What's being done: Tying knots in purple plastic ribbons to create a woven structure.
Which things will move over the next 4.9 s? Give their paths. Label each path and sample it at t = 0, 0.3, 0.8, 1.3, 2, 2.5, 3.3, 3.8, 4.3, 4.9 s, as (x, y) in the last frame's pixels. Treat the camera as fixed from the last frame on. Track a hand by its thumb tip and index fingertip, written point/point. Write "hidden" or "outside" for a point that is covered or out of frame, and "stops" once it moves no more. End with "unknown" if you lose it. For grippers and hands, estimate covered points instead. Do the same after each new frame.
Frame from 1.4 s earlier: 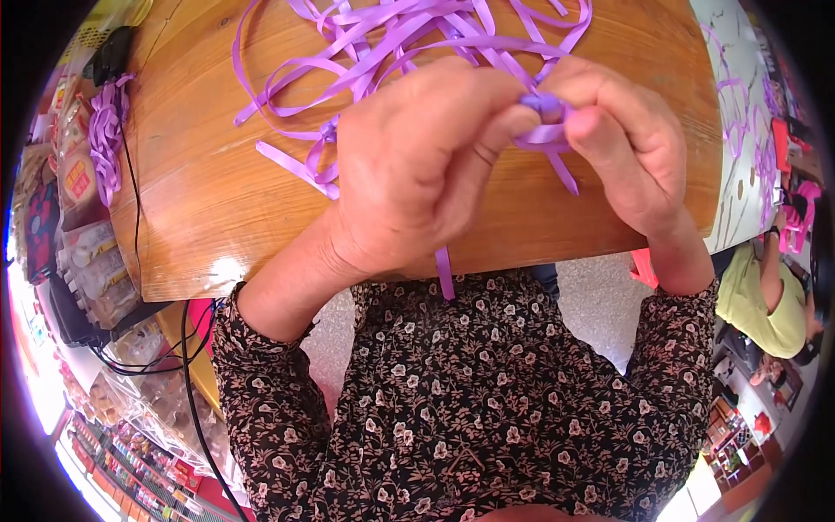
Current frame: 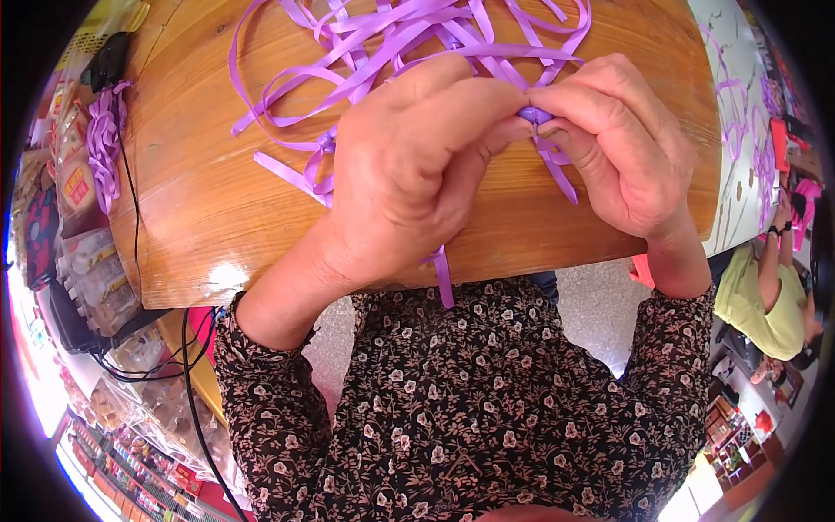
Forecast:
purple ribbon with plastic clasp: (534, 115) (541, 135) (544, 158) (538, 99) (535, 88) (571, 115) (553, 147) (555, 155) (554, 217) (528, 146)
left hand: (503, 122)/(519, 97) (504, 140)/(525, 115) (501, 171)/(528, 149) (502, 118)/(513, 89) (494, 93)/(511, 67) (552, 103)/(563, 117) (535, 158)/(542, 138) (525, 166)/(531, 140) (532, 222)/(540, 212) (509, 165)/(513, 149)
right hand: (550, 122)/(549, 88) (546, 139)/(548, 117) (553, 155)/(547, 167) (570, 115)/(544, 119) (566, 107)/(551, 74) (585, 121)/(582, 85) (575, 151)/(581, 123) (562, 172)/(572, 122) (553, 241)/(561, 201) (534, 169)/(522, 83)

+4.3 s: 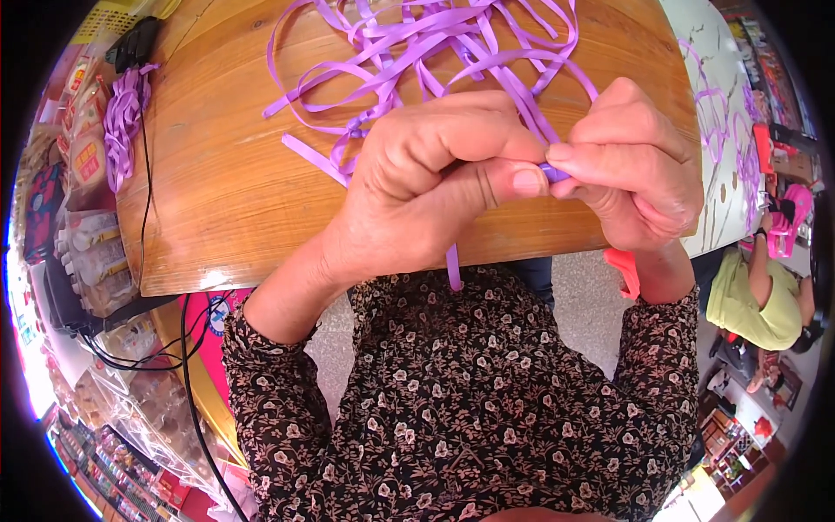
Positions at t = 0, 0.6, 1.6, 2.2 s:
purple ribbon with plastic clasp: (553, 172) (529, 121) (551, 219) (520, 139)
left hand: (536, 179)/(541, 171) (514, 136)/(517, 125) (517, 217)/(525, 191) (504, 124)/(510, 130)
right hand: (554, 193)/(558, 156) (534, 140)/(523, 72) (545, 221)/(538, 222) (578, 86)/(531, 181)

